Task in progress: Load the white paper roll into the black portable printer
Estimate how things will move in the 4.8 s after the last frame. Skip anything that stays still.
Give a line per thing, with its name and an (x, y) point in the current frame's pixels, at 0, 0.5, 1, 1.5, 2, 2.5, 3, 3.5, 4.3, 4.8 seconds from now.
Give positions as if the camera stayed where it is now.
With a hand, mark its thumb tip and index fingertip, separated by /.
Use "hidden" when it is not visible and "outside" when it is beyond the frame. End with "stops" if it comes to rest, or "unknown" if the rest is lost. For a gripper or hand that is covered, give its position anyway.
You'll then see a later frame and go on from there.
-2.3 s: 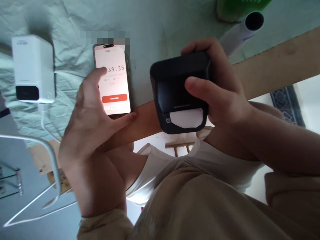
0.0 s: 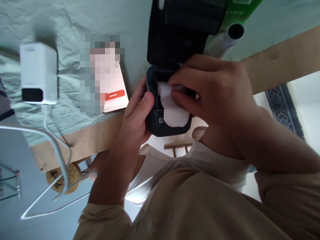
black portable printer: (169, 99) (170, 98) (169, 96) (168, 95) (168, 96) (164, 103) (163, 97) (166, 96) stops
white paper roll with narrow core: (173, 97) (217, 72) (305, 5) (262, 28) (262, 28) stops
white paper roll with wide core: (225, 40) (225, 40) (225, 40) (225, 40) (227, 31) (176, 80) (168, 98) (169, 99) (173, 110) (170, 116)
left hand: (152, 84)/(168, 82) (148, 85)/(157, 79) (147, 82)/(157, 72) (143, 79)/(154, 79) (144, 82)/(155, 80) (144, 85)/(155, 81) (143, 95)/(154, 90) (165, 109)/(150, 81) (145, 91)/(157, 76) (138, 85)/(151, 90)
right hand: (172, 94)/(173, 90) (231, 62)/(202, 36) (264, 33)/outside (231, 53)/(245, 2) (220, 56)/outside (179, 95)/(158, 64) (171, 111)/(171, 109) (210, 55)/(213, 5) (171, 97)/(166, 66) (179, 112)/(169, 65)

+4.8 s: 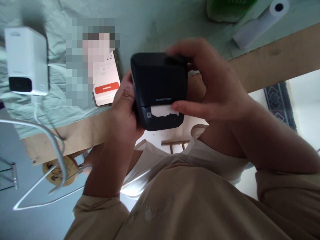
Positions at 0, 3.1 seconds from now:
black portable printer: (159, 91) (162, 99)
white paper roll with narrow core: (261, 23) (171, 83)
left hand: (131, 77)/(144, 83) (147, 83)/(153, 82)
right hand: (172, 106)/(163, 55) (169, 87)/(164, 76)

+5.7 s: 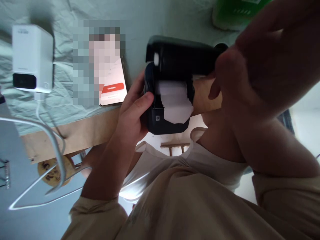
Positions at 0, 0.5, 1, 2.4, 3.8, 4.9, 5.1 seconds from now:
black portable printer: (169, 93) (171, 99) (171, 98) (169, 97) (171, 93) (164, 98) (165, 98)
white paper roll with narrow core: (174, 95) (175, 101) (271, 43) hidden hidden (257, 41) (257, 41)
white paper roll with wide core: (220, 49) (220, 49) (220, 49) (198, 71) (174, 103) (165, 118) (167, 118)
left hand: (151, 85)/(156, 68) (158, 92)/(163, 73) (156, 87)/(158, 71) (156, 89)/(158, 72) (167, 117)/(151, 70) (134, 81)/(147, 83) (137, 80)/(148, 83)
right hand: (249, 68)/(194, 86) (176, 102)/(175, 87) (275, 30)/(254, 14) (189, 91)/(178, 49) (211, 69)/(189, 35) (169, 120)/(158, 69) (170, 116)/(158, 69)

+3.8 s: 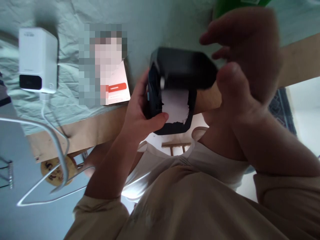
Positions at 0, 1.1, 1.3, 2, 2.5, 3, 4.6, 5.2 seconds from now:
black portable printer: (173, 92) (166, 97) (166, 97) (167, 94) (167, 100) (166, 95) (163, 98) (166, 97)
white paper roll with narrow core: hidden (256, 40) (256, 40) (256, 40) (256, 40) (256, 40) (183, 78) (171, 97)
white paper roll with wide core: (175, 101) (167, 117) (168, 117) (171, 95) (173, 98) (238, 50) hidden (208, 58)
left hand: (168, 116)/(153, 70) (137, 81)/(148, 83) (139, 80)/(150, 83) (148, 85)/(155, 84) (160, 89)/(164, 88) (148, 84)/(157, 84) (138, 89)/(150, 82) (164, 112)/(149, 68)
right hand: (211, 67)/(190, 36) (171, 118)/(160, 69) (172, 114)/(160, 69) (221, 59)/(219, 57) (173, 106)/(171, 92) (212, 64)/(210, 51) (182, 88)/(174, 74) (176, 128)/(175, 108)

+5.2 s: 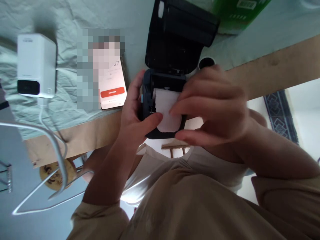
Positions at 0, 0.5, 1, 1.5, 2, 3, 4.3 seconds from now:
white paper roll with narrow core: (168, 104) (171, 124) (168, 129) (165, 126) (171, 103) (270, 40) (246, 47)
left hand: (162, 117)/(147, 73) (162, 116)/(148, 74) (150, 102)/(153, 81) (139, 84)/(150, 93) (149, 95)/(157, 89) (152, 95)/(157, 85) (147, 95)/(156, 83)
right hand: (174, 135)/(173, 113) (196, 97)/(182, 79) (169, 116)/(158, 80) (168, 120)/(162, 84) (201, 75)/(188, 80) (236, 55)/(250, 32) unknown

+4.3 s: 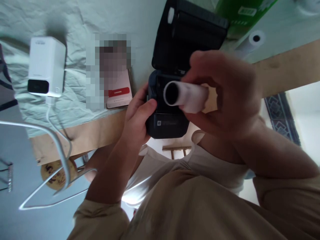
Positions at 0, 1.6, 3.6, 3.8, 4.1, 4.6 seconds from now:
black portable printer: (168, 105) (171, 96) (165, 100) (162, 94) (166, 96) (169, 92)
white paper roll with wide core: hidden (173, 108) (167, 114) (164, 107) (170, 117) (174, 118)
left hand: (153, 95)/(161, 84) (168, 116)/(153, 77) unknown

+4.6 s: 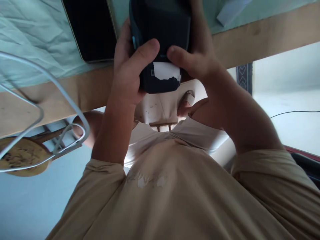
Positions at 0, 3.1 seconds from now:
white paper roll with wide core: (166, 71) (200, 8)
left hand: (136, 15)/outside (135, 20)/(148, 27)

